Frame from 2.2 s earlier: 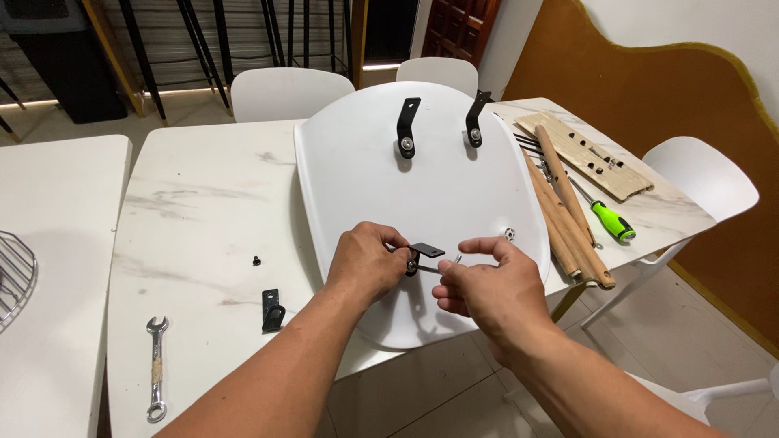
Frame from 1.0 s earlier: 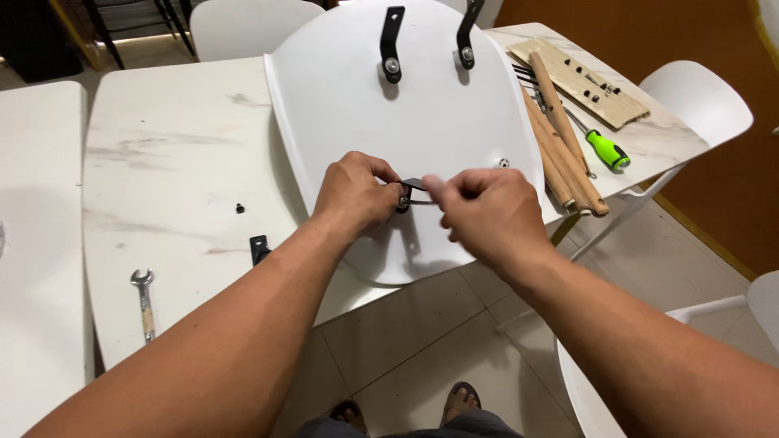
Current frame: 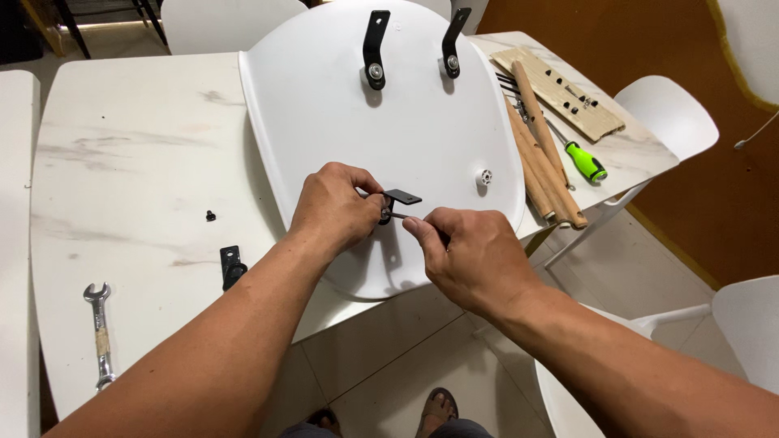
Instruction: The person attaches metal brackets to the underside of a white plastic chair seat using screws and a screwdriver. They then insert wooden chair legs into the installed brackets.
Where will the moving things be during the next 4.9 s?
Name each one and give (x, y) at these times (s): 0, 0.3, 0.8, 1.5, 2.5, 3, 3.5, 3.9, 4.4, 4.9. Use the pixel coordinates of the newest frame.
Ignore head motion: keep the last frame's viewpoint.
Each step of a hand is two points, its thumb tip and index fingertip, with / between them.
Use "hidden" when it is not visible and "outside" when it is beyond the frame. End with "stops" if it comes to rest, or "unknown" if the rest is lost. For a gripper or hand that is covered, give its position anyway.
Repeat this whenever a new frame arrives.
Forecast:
silver hex key: (400, 217) (399, 216) (404, 215) (412, 262) (299, 188) (289, 177) (345, 179) (454, 149) (579, 177) (556, 187)
black metal angle bracket: (232, 268) (232, 268) (232, 268) (232, 268) (232, 268) (232, 268) (215, 256) (182, 218) (505, 175) (504, 203)
left hand: (378, 202)/(381, 204) (378, 202)/(381, 206) (375, 199)/(379, 204) (175, 235)/(169, 234) (224, 209)/(231, 210) (225, 215)/(243, 212) (220, 291)/(212, 284) (186, 234)/(149, 212) (479, 177)/(481, 152) (486, 205)/(479, 188)
right hand: (411, 225)/(425, 249) (408, 213)/(421, 262) (404, 222)/(415, 241) (429, 275)/(432, 290) (253, 218)/(265, 195) (240, 219)/(256, 217) (305, 212)/(306, 208) (408, 176)/(399, 170) (532, 185)/(519, 175) (521, 195)/(512, 191)

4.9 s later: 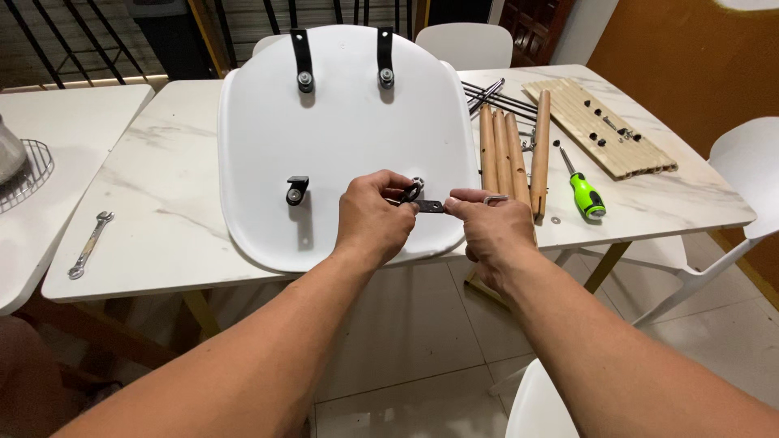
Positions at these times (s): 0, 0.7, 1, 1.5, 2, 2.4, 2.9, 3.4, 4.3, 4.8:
silver hex key: (494, 198) (471, 161) (463, 147) (464, 175) (450, 178) (450, 174) (453, 174) (452, 174) (461, 199) (467, 213)
black metal angle bracket: (420, 201) (426, 196) (408, 208) (405, 175) (411, 174) stops
left hand: (412, 204)/(412, 189) (412, 198)/(412, 191) (414, 208)/(419, 204) (399, 176)/(403, 171) (405, 166)/(408, 162) (404, 164)/(404, 161) (402, 172)/(408, 166) (409, 165)/(401, 167) (404, 168)/(411, 165) (404, 165)/(410, 162)
right hand: (449, 200)/(450, 199) (432, 179)/(436, 174) (423, 158)/(424, 148) (423, 187)/(425, 183) (414, 183)/(412, 183) (415, 183)/(421, 180) (418, 184)/(414, 184) (418, 188)/(422, 184) (437, 185)/(437, 197) (467, 194)/(456, 201)

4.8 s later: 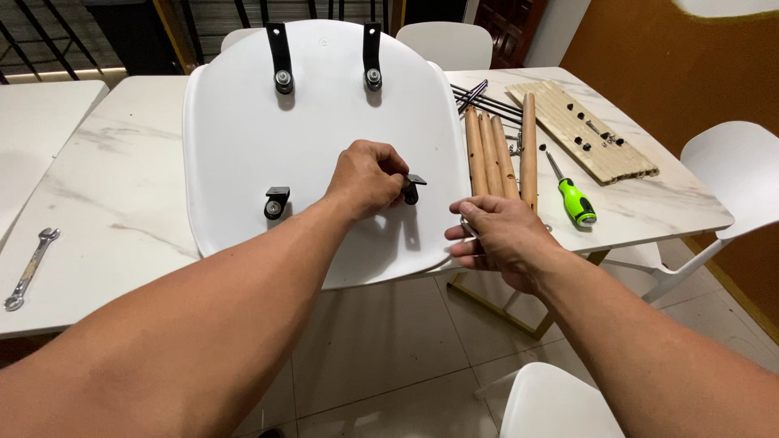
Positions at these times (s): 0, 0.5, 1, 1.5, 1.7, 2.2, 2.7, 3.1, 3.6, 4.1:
silver hex key: (467, 226) (496, 222) (519, 219) (539, 216) (539, 216) (539, 216) hidden hidden hidden hidden
green-handled screwdriver: (571, 195) (571, 195) (571, 195) (573, 183) (584, 188) (567, 210) (370, 203) (360, 207) (396, 220) (308, 187)
right hand: (468, 207)/(455, 214) (489, 211)/(486, 202) (554, 208)/(552, 205) (568, 209)/(573, 188) (582, 214)/(585, 188) (543, 218)/(529, 248) (470, 221)/(493, 234) (477, 218)/(491, 233) (489, 217)/(504, 226) (455, 176)/(470, 156)

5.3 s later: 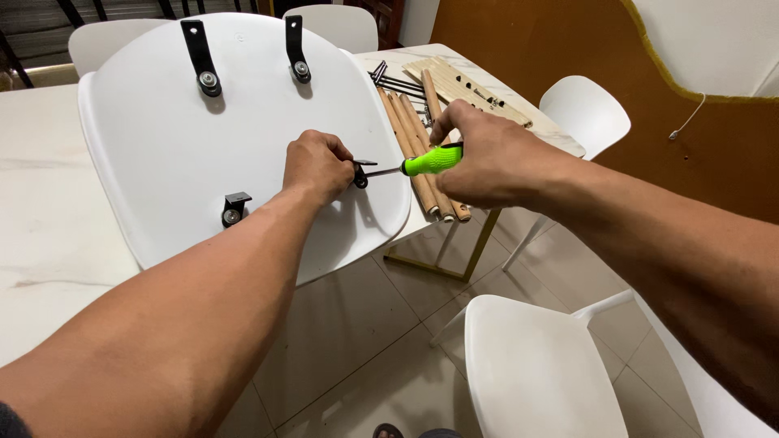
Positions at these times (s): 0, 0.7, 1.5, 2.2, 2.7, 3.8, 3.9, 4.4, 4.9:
green-handled screwdriver: (419, 163) (416, 158) (413, 156) (419, 172) (425, 163) (425, 159) (427, 145) (427, 149) (433, 148)
left hand: (345, 166)/(351, 163) (347, 168)/(347, 166) (341, 176)/(341, 178) (345, 175)/(347, 173) (348, 175)/(349, 175) (351, 167)/(352, 168) stops
right hand: (451, 178)/(446, 144) (423, 162)/(449, 162) (428, 174)/(449, 151) (436, 192)/(443, 156) (426, 174)/(462, 167) (427, 187)/(444, 139) (420, 158)/(466, 126) (431, 132)/(476, 151) (441, 119)/(475, 155)

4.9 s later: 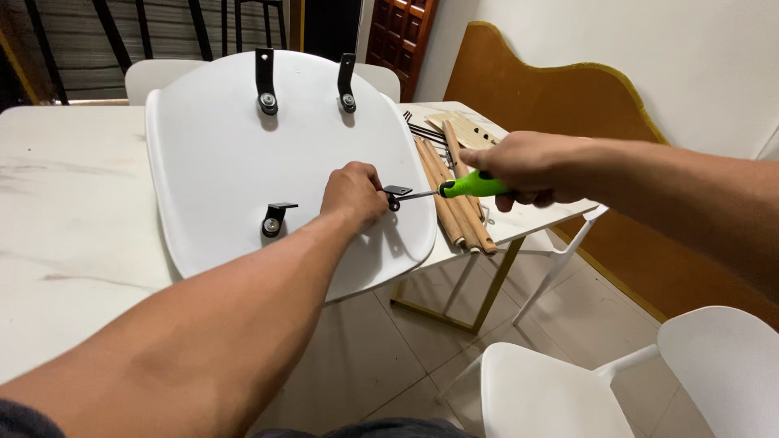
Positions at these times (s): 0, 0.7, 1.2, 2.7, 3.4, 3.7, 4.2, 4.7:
green-handled screwdriver: (460, 187) (457, 178) (459, 190) (449, 187) (466, 215) (530, 204) (505, 211) (512, 208)
wooden chair leg: (458, 158) (458, 158) (458, 158) (458, 158) (458, 158) (458, 158) (458, 158) (474, 161)
left hand: (383, 198)/(380, 198) (388, 204)/(382, 206) (386, 204)/(383, 207) (386, 214)/(385, 208) (375, 208)/(375, 211) (365, 228)/(357, 204) (372, 232)/(366, 228) (425, 250)/(420, 255)
right hand: (469, 162)/(499, 196) (471, 183)/(507, 170) (459, 178)/(491, 186) (447, 192)/(476, 214) (468, 214)/(476, 243) (524, 213)/(522, 212) (496, 232)/(509, 229) (448, 203)/(458, 209)

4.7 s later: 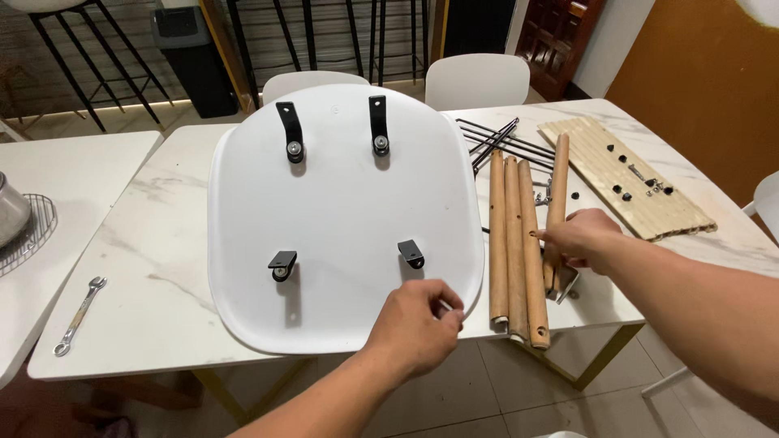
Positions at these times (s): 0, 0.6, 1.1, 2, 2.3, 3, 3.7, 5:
wooden chair leg: (556, 209) (617, 196) (654, 158) outside outside outside outside outside
left hand: (458, 314)/(456, 315) (483, 319)/(481, 332) (579, 292)/(575, 301) (318, 100)/(359, 122) (298, 92)/(318, 73) (312, 109)/(319, 100) (314, 102)/(332, 114) (320, 127)/(328, 112)
right hand: (544, 237)/(560, 246) (637, 196)/(606, 211) (614, 197)/(580, 202) (426, 16)/(433, 16) outside outside outside (288, 47)/(303, 28)

